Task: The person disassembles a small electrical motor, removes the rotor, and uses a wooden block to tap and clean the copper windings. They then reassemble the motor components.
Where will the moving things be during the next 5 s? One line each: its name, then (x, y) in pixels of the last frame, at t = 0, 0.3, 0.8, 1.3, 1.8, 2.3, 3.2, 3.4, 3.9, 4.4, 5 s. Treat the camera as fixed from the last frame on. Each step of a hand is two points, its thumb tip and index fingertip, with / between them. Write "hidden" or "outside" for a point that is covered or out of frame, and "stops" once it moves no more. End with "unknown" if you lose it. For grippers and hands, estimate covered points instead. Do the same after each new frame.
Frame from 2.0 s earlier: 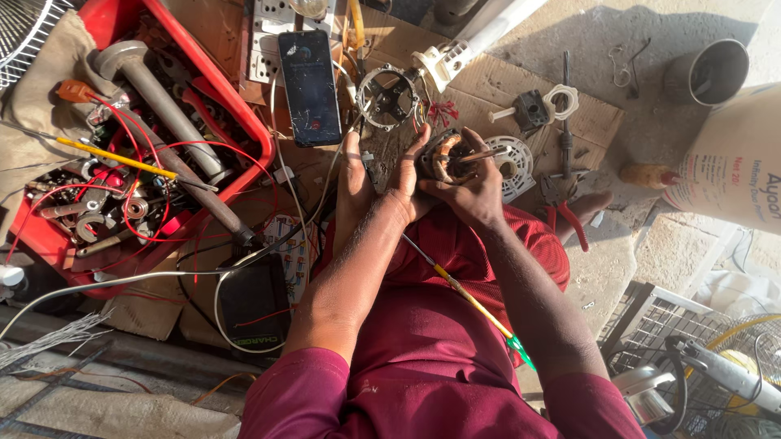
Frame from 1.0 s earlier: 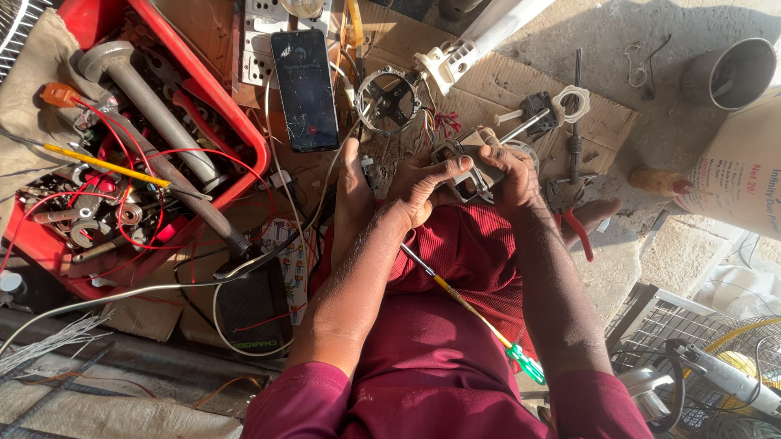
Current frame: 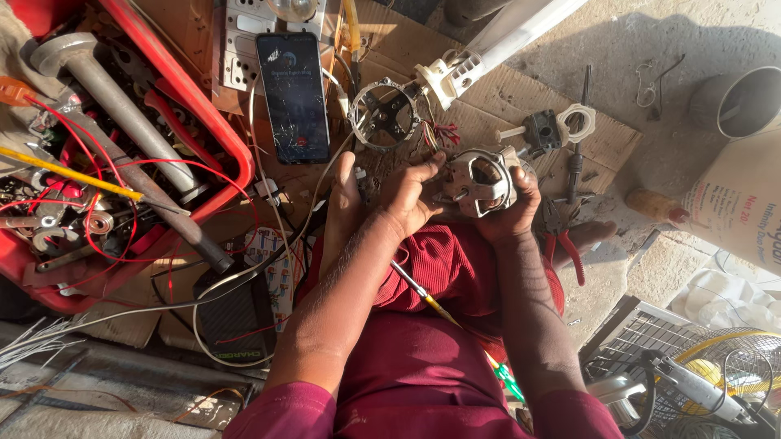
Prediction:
rotor with steel shaft: (520, 154) (508, 166) (510, 166) (511, 166) (511, 168) (516, 160) (482, 177) (479, 181) (466, 168) (446, 154) hidden
silver motor end cover: (487, 182) (480, 178) (484, 179) (484, 178) (485, 179) (489, 179) (475, 179) (472, 184) (462, 177) (451, 169) (460, 177)
left hand: (440, 158)/(448, 154) (476, 193)/(457, 162) (475, 195)/(467, 176) (477, 194)/(470, 176) (474, 193)/(469, 178) (458, 176)/(458, 173) (451, 164)/(455, 151) (453, 165)/(459, 152) (438, 153)/(450, 154) (411, 143)/(436, 134) (444, 155)/(451, 160)
right hand: (522, 173)/(485, 156) (494, 181)/(486, 153) (495, 179)/(480, 153) (496, 179)/(479, 153) (497, 179)/(481, 152) (516, 169)/(487, 158) (498, 178)/(458, 172) (490, 181)/(447, 181) (494, 174)/(437, 169) (503, 203)/(435, 209) (451, 215)/(485, 177)

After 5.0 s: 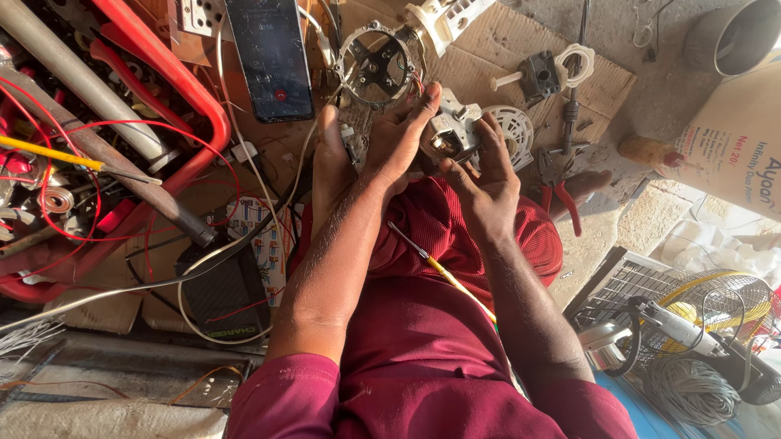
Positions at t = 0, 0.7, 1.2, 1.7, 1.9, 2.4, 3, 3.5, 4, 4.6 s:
motor stator with copper windings: (445, 140) (450, 145) (450, 147) (451, 148) (452, 149) (446, 149) (434, 140) (425, 131) (426, 121) (425, 117)
silver motor end cover: (454, 123) (457, 131) (457, 130) (457, 131) (458, 131) (453, 132) (450, 134) (447, 143) (447, 134) (443, 124)
left hand: (435, 98)/(441, 105) (446, 103)/(445, 125) (449, 104)/(446, 124) (451, 105)/(448, 123) (452, 106)/(446, 129) (449, 107)/(442, 128) (453, 114)/(437, 130) (457, 124)/(419, 121) (456, 113)/(432, 117) (453, 115)/(421, 130)
right hand: (446, 167)/(481, 122) (447, 156)/(469, 136) (449, 153)/(460, 137) (450, 151)/(459, 139) (450, 152)/(461, 141) (453, 168)/(464, 139) (442, 159)/(456, 140) (440, 154)/(449, 136) (446, 157)/(448, 143) (446, 153)/(452, 139)

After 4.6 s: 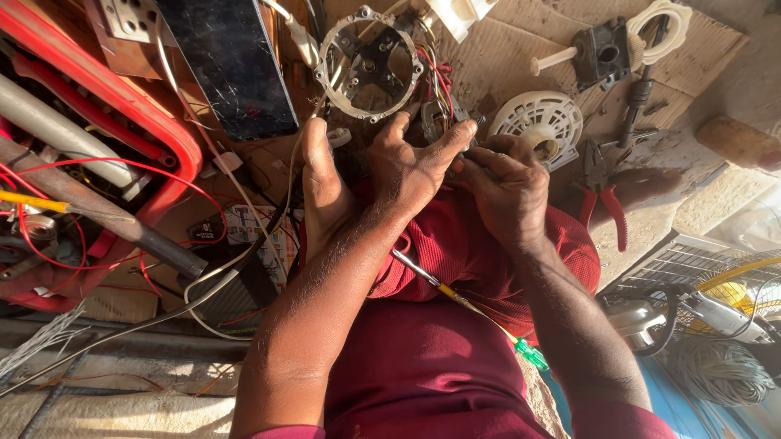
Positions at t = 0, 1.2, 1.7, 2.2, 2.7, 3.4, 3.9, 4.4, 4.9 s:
motor stator with copper windings: (437, 122) (437, 122) (438, 122) (441, 122) (444, 123) (439, 126) (439, 127) (438, 128) (447, 146)
rotor with steel shaft: (466, 149) (467, 148) (469, 149) (473, 150) (478, 150) hidden hidden (480, 126) hidden
silver motor end cover: (459, 132) (458, 127) (460, 126) (464, 127) (469, 127) (459, 149) (465, 152) (466, 151) (467, 140)
left hand: (470, 131)/(432, 135) (471, 128)/(430, 109) (471, 129)/(437, 119) (475, 134)/(411, 121) (478, 132)/(412, 117) (470, 135)/(437, 125) (470, 135)/(433, 122) (465, 133)/(436, 116) (431, 98)/(440, 111)
right hand: (462, 167)/(471, 149) (467, 164)/(470, 147) (473, 160)/(474, 149) (476, 160)/(477, 150) (478, 162)/(478, 151) (459, 167)/(468, 149) (501, 153)/(491, 153) (500, 128)/(497, 110) (450, 166)/(479, 113)

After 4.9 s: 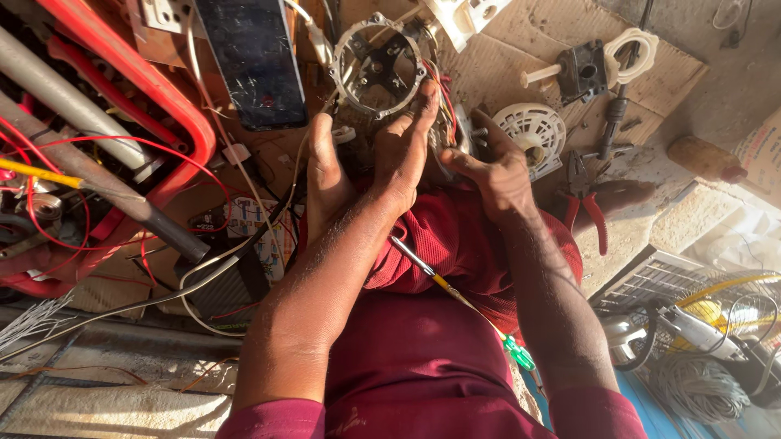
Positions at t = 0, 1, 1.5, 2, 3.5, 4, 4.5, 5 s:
left hand: (432, 95)/(438, 113) (428, 87)/(433, 82) (434, 87)/(437, 127) (438, 88)/(441, 113) (427, 102)/(436, 106) (431, 104)/(432, 103) (433, 108)/(436, 110) (438, 110)/(436, 111)
right hand: (448, 157)/(473, 114) (444, 152)/(479, 106) (447, 143)/(472, 123) (454, 131)/(481, 130) (463, 110)/(469, 126) (470, 114)/(472, 118) (475, 117)/(476, 121) (465, 124)/(475, 128)

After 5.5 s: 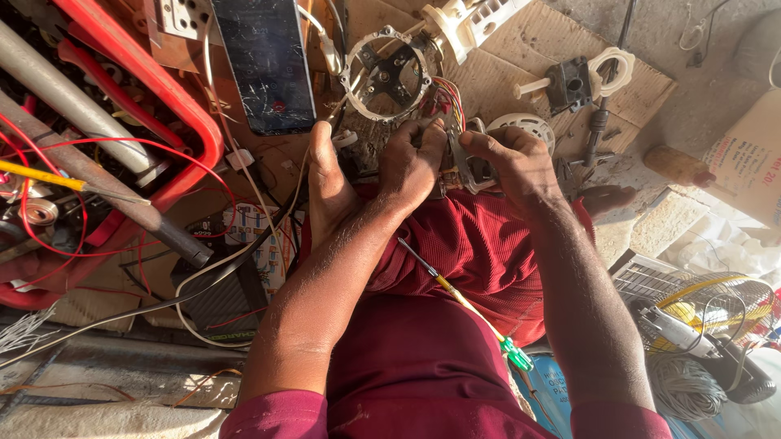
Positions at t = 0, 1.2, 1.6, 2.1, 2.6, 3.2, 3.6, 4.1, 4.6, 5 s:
motor stator with copper windings: (443, 151) (445, 163) (452, 164) (443, 166) (437, 167) (430, 166) (424, 169) (433, 169) stops
rotor with steel shaft: hidden hidden (467, 169) (461, 164) (449, 166) (445, 167) (444, 166) (456, 170) stops
silver motor end cover: (473, 157) (476, 151) (459, 98) (485, 91) stops
left hand: (439, 130)/(437, 128) (437, 129)/(432, 128) (442, 137)/(451, 146) (431, 130)/(444, 137) (422, 129)/(436, 134) (412, 125)/(425, 136) (410, 119)/(429, 129) (415, 128)/(429, 136) stops
right hand: (469, 141)/(477, 146) (467, 132)/(481, 127) (511, 64)/(498, 77) (509, 176)/(508, 150) (484, 181)/(484, 155) (479, 182)/(481, 157) (462, 181)/(467, 156) (465, 179)/(466, 162) (470, 178)/(468, 163) (474, 174)/(471, 158)

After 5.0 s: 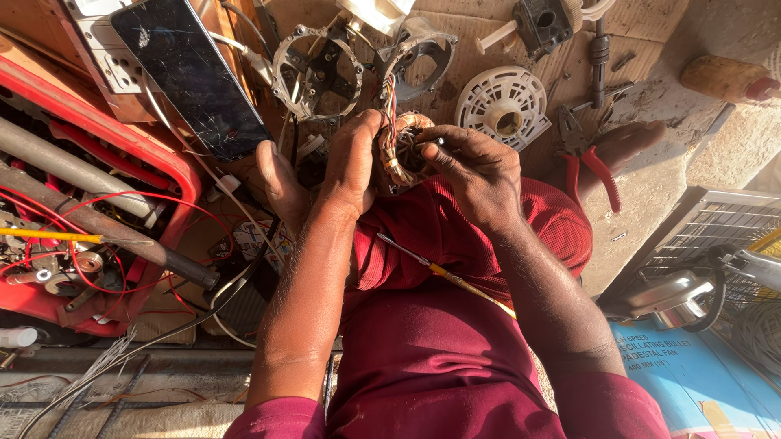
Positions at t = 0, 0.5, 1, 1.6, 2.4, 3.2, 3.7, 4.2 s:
motor stator with copper windings: (402, 152) (397, 150) (399, 152) (401, 154) (403, 153) (414, 131) (423, 115) (427, 106)
rotor with steel shaft: (412, 151) (411, 146) (411, 148) (411, 153) (434, 144) (603, 143) (611, 153) (612, 165)
left hand: (374, 113)/(389, 122) (374, 113)/(393, 122) (377, 115)/(392, 125) (375, 117)/(391, 126) (382, 117)/(393, 128) (410, 99)/(368, 90) (426, 69)/(356, 79) (424, 72)/(386, 75)
right hand: (431, 153)/(428, 135) (437, 156)/(434, 121) (425, 157)/(421, 134) (431, 156)/(425, 142) (484, 138)/(481, 122) (682, 155)/(680, 135) (690, 172)/(684, 158) (691, 185)/(686, 171)

